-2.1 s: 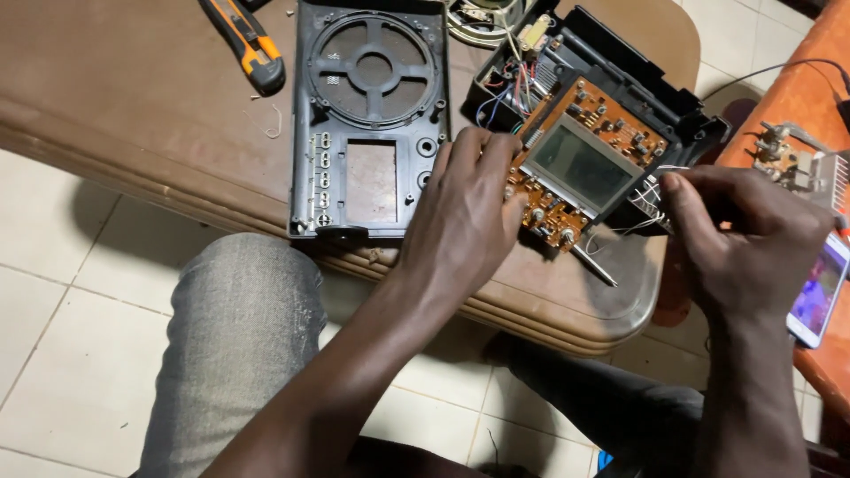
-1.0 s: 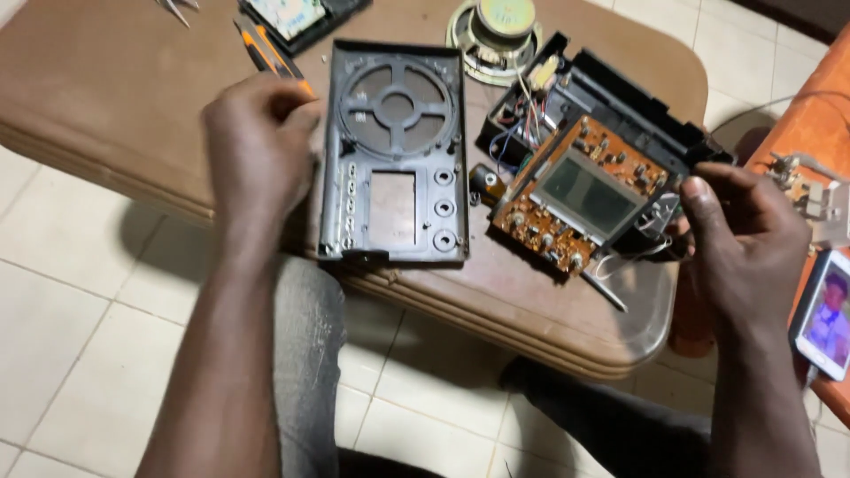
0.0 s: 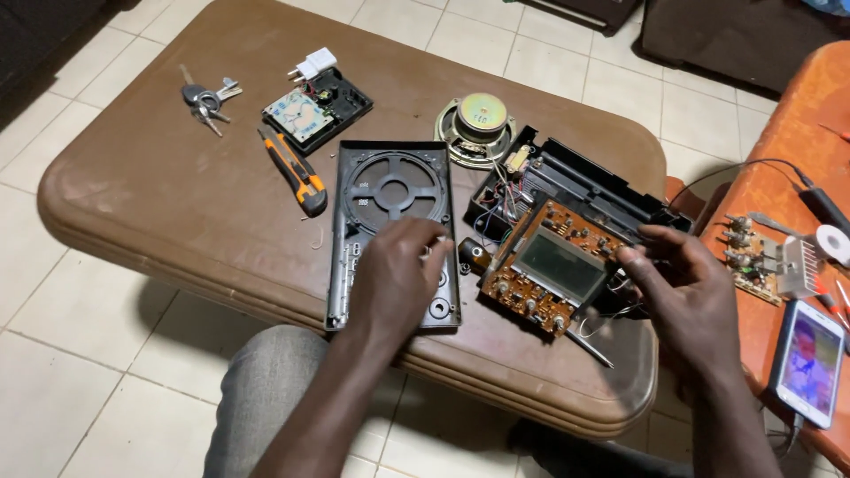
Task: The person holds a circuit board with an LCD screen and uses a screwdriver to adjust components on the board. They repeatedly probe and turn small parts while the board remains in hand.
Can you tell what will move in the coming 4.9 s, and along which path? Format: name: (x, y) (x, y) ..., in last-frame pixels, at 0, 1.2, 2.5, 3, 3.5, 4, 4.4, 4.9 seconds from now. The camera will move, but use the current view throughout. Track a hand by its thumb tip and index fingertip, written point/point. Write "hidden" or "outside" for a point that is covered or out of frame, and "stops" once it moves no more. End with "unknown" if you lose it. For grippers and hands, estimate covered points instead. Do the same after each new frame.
orange circuit board with LCD screen: (558, 267) (551, 268) (535, 237) (512, 205) (526, 230) (522, 209) stops
screwdriver with yellow and black handle: (578, 341) (578, 341) (578, 341) (544, 291) (550, 294) stops
black-handled screwdriver: (584, 200) (584, 200) (584, 200) (584, 200) (584, 200) (584, 200) (601, 192) (741, 186)
left hand: (449, 246)/(445, 231) (539, 298)/(505, 241) (486, 233)/(484, 222) (477, 211)/(477, 214) (488, 232)/(478, 220) (482, 219)/(484, 217) stops
right hand: (624, 254)/(633, 233) (617, 250)/(639, 232) (633, 229)/(624, 215) (558, 303)/(554, 285) (636, 240)/(627, 241) (573, 223)/(576, 207) (596, 208)/(605, 193) (749, 194)/(746, 172)

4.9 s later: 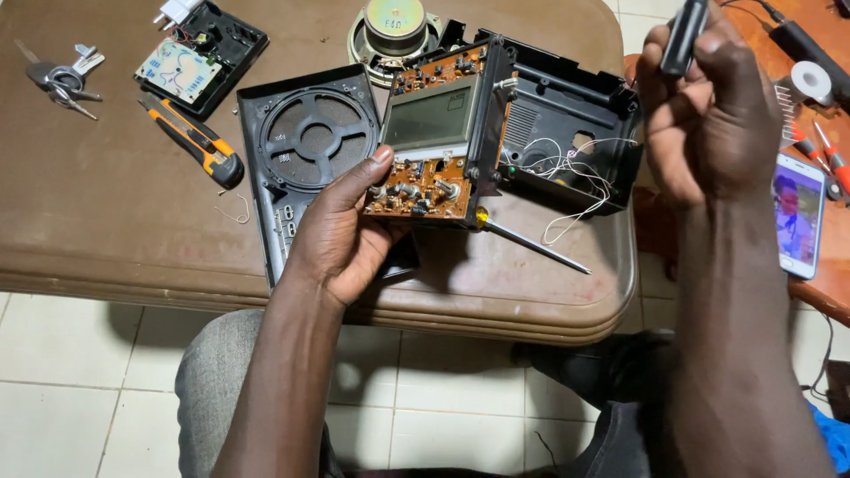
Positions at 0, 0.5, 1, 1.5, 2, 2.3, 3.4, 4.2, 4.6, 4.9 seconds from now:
orange circuit board with LCD screen: (436, 131) (439, 127) (447, 128) (471, 151) (491, 165) (504, 164) (501, 182) (497, 187) stops
screwdriver with yellow and black handle: (487, 223) (490, 224) (511, 283) (650, 328) (276, 126) (274, 131) (265, 156) stops
black-handled screwdriver: (685, 36) (534, 237) (554, 315) (724, 416) (71, 138) (137, 147) (417, 89) (470, 133) (443, 136) (413, 143)
left hand: (390, 154)/(400, 150) (398, 152)/(404, 155) (405, 152)/(411, 149) (434, 174)/(415, 160) (482, 179)/(445, 158) (477, 180)/(436, 166) (467, 202)/(430, 174) (462, 198)/(431, 169) stops
right hand: (695, 43)/(692, 17) (521, 240)/(515, 221) (533, 312)/(524, 311) (649, 357)/(648, 393) (290, 162)/(307, 173) (282, 167)/(298, 173) (571, 139)/(576, 72) (580, 131)/(613, 115) (555, 140)/(599, 122) (542, 144)/(580, 124)

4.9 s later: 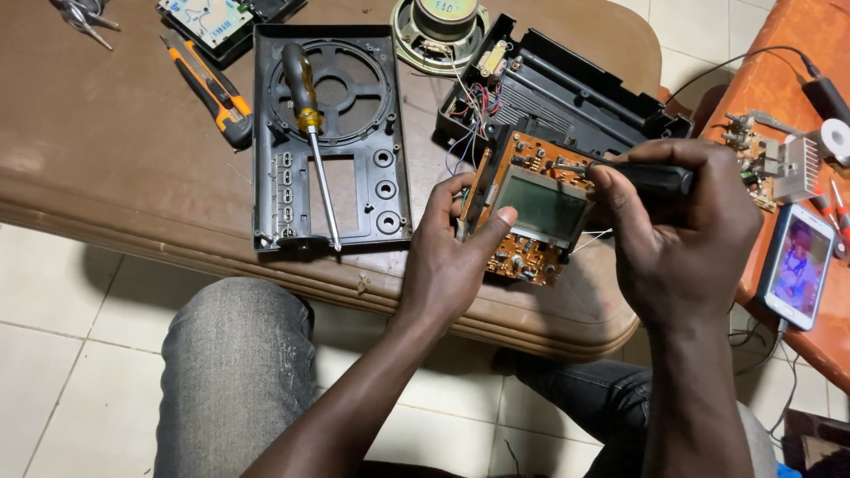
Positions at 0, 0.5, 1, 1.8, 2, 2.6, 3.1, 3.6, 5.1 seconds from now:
black-handled screwdriver: (630, 175) (619, 168) (600, 170) (588, 167) (578, 165) (601, 171) (604, 162) (619, 165) (654, 158)
right hand: (601, 170)/(646, 157) (578, 156)/(625, 158) (578, 174)/(599, 163) (593, 135)/(634, 158) (608, 182)/(595, 179) (599, 183)/(598, 166) (573, 180)/(611, 145) (583, 151)/(622, 146) (626, 148)/(676, 134)

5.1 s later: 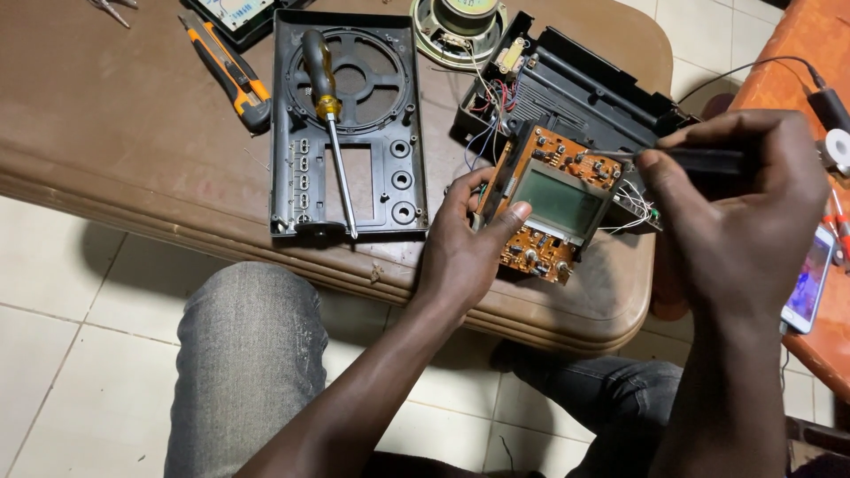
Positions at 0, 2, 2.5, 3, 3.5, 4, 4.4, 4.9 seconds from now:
orange circuit board with LCD screen: (556, 202) (551, 214) (557, 217) (558, 217) (562, 222) (561, 220) (557, 211) (551, 212)
black-handled screwdriver: (675, 159) hidden hidden hidden (625, 132) (668, 126) (630, 134) (605, 137)
right hand: (646, 149)/(699, 137) (486, 76)/(493, 51) unknown

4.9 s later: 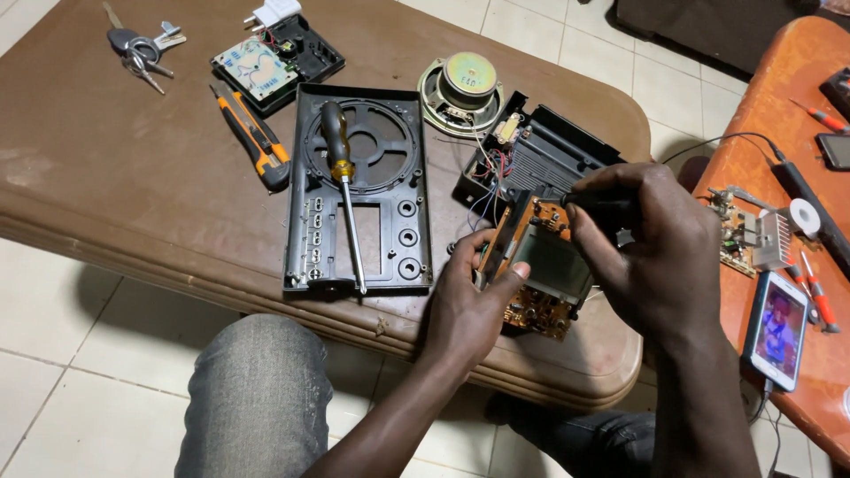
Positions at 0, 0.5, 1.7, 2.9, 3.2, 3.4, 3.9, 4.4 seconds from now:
black-handled screwdriver: (595, 200) (587, 205) (553, 201) (559, 202) (571, 200) (579, 198) hidden hidden
right hand: (583, 209)/(590, 189) (567, 206)/(588, 189) (558, 172)/(592, 198) (568, 174)/(598, 196) (558, 189)/(564, 208) (534, 171)/(590, 172) (562, 197)/(578, 209) (567, 185)/(589, 190)

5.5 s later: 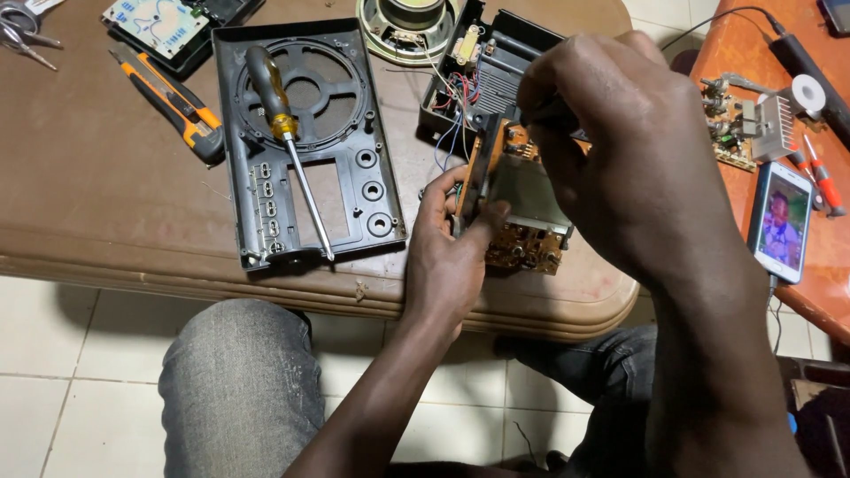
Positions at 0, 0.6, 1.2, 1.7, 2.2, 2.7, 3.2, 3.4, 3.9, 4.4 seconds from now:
black-handled screwdriver: (547, 117) (543, 112) (557, 109) (613, 59) (539, 112) (514, 119) (608, 81) (618, 88) (667, 100) (680, 133)
left hand: (506, 204)/(474, 166) (501, 204)/(472, 165) (498, 206)/(472, 168) (496, 203)/(466, 168) (493, 203)/(466, 167) (487, 210)/(464, 169) (493, 204)/(462, 169) (494, 204)/(462, 170) (494, 207)/(464, 174) (484, 204)/(447, 168)
right hand: (562, 126)/(540, 115) (515, 140)/(534, 86) (544, 110)/(560, 92) (574, 60)/(645, 43) (510, 129)/(530, 125) (504, 126)/(531, 141) (573, 87)/(577, 87) (584, 94)/(586, 94) (675, 53)/(645, 73) (644, 119)/(678, 114)

